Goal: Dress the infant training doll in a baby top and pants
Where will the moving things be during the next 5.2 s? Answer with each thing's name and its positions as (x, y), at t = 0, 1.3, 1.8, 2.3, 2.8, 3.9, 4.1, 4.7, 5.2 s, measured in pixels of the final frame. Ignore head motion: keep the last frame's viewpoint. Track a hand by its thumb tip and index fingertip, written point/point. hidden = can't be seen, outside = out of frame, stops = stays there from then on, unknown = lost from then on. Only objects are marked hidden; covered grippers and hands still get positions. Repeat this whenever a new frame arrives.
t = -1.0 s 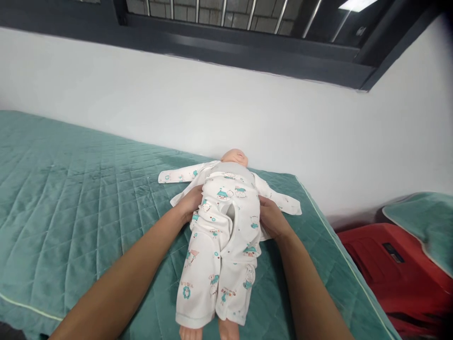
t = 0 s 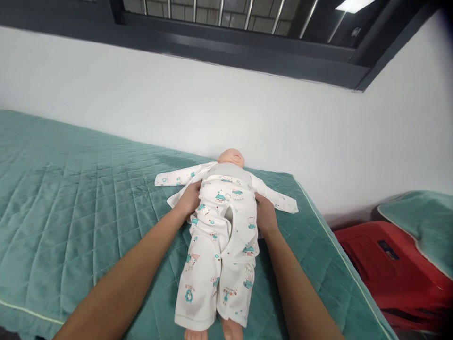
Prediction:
white printed baby pants: (221, 245) (219, 244) (219, 245) (219, 246) (218, 246) (220, 233) stops
left hand: (211, 190)/(213, 187) (203, 181)/(205, 176) (208, 179)/(210, 181) (210, 176)/(210, 180) (215, 178)/(213, 179) (215, 171)/(217, 175) (215, 167)/(213, 173) (213, 170)/(219, 167) (205, 180)/(212, 169)
right hand: (250, 202)/(243, 199) (251, 189)/(247, 185) (247, 189)/(244, 185) (239, 191)/(243, 188) (241, 184)/(243, 189) (243, 176)/(242, 183) (243, 173)/(242, 179) (245, 176)/(237, 172) (250, 194)/(247, 182)

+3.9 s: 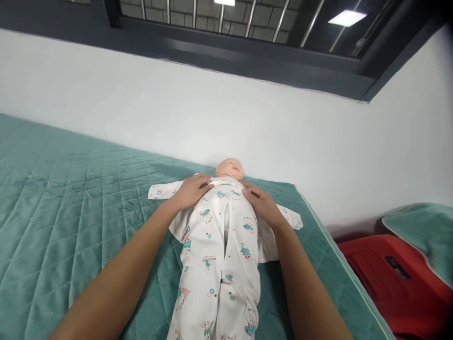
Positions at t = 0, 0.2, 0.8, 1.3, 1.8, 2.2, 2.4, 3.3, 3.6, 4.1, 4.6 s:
white printed baby pants: (219, 257) (219, 257) (217, 257) (217, 259) (215, 266) (216, 266) (216, 271) (218, 262) (219, 266) (217, 287) (219, 273)
left hand: (214, 184)/(215, 188) (213, 179)/(212, 186) (212, 182)/(218, 178) (203, 193)/(210, 181) (175, 337)/(187, 322) outside outside outside outside outside (180, 253)/(191, 241)
right hand: (244, 190)/(242, 198) (244, 186)/(242, 192) (246, 189)/(237, 184) (251, 211)/(248, 196) outside/(209, 337) outside outside outside outside outside (259, 288)/(243, 273)

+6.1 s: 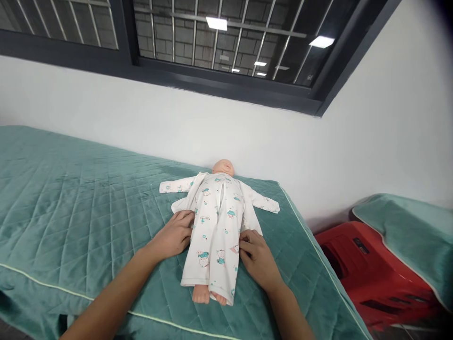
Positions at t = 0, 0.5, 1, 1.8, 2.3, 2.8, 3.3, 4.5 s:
white printed long-sleeved baby top: (247, 202) (247, 202) (247, 203) (248, 204) (247, 205) (251, 203) (235, 192) (231, 203)
left hand: (190, 235)/(196, 240) (189, 234)/(202, 241) (189, 227)/(196, 231) (180, 209)/(176, 203) (174, 203)/(172, 205) stops
right hand: (243, 247)/(236, 254) (241, 247)/(235, 255) (239, 244)/(236, 249) (261, 220)/(259, 215) (253, 215)/(257, 220) (262, 204)/(262, 195) (237, 220)/(231, 206) (207, 263)/(206, 264)

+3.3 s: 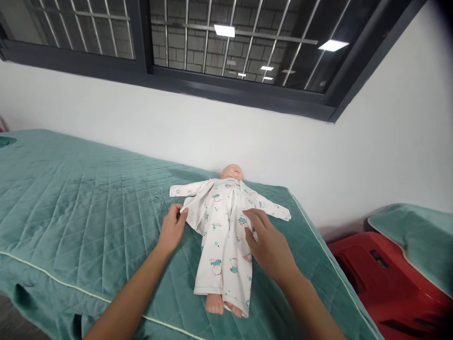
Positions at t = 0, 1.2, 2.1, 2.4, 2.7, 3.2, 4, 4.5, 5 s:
white printed long-sleeved baby top: (248, 199) (244, 211) (248, 214) (248, 214) (248, 214) (248, 214) (239, 207) stops
left hand: (187, 208)/(185, 211) (187, 208)/(185, 211) (193, 296)/(201, 286) (195, 295)/(202, 293) (186, 308)/(194, 303) (182, 232)/(184, 226) (217, 174)/(215, 181) (223, 172)/(225, 174) (234, 177)/(234, 180)
right hand: (250, 229)/(243, 214) (221, 273)/(219, 273) (224, 295)/(216, 298) (230, 302)/(223, 305) (231, 317)/(221, 317) (248, 262)/(242, 259) (238, 182)/(242, 189) (240, 184)/(240, 186) (240, 182)/(238, 183)

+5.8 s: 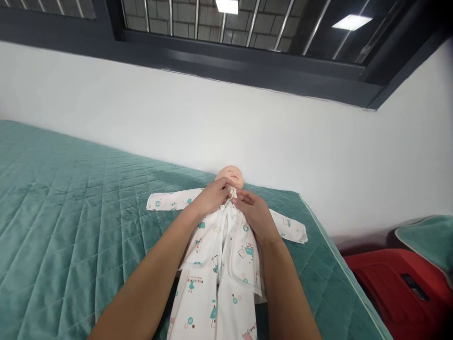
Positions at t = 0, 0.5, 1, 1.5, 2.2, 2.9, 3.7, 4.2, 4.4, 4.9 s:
white printed long-sleeved baby top: (232, 231) (231, 232) (232, 231) (231, 230) (227, 219) (228, 228) stops
left hand: (231, 189)/(237, 190) (234, 195)/(236, 189) (228, 195)/(237, 192) (227, 190)/(235, 190) (218, 198)/(227, 196) (227, 208)/(228, 211) (225, 210)/(228, 209) (225, 211)/(225, 207) stops
right hand: (233, 198)/(233, 193) (231, 202)/(233, 193) (232, 201)/(234, 194) (232, 199)/(232, 198) (233, 215)/(236, 208) (237, 214)/(235, 210) (229, 213)/(228, 211) (228, 216)/(230, 211) stops

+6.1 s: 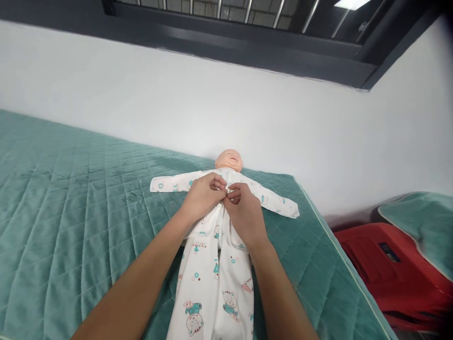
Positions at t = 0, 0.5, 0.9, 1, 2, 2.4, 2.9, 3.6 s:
white printed long-sleeved baby top: (224, 205) (223, 206) (223, 205) (223, 204) (228, 201) (227, 200) (227, 198) (227, 194)
left hand: (223, 193)/(227, 185) (222, 193)/(223, 187) (221, 190)/(220, 185) (221, 188)/(220, 186) (227, 206)/(226, 208) (227, 209)/(226, 206) (230, 212)/(222, 205) (220, 213)/(224, 204)
right hand: (225, 196)/(229, 189) (226, 198)/(227, 187) (225, 196)/(228, 187) (225, 196)/(228, 187) (232, 208)/(231, 214) (230, 209)/(228, 206) (223, 214)/(224, 211) (218, 218)/(222, 208)

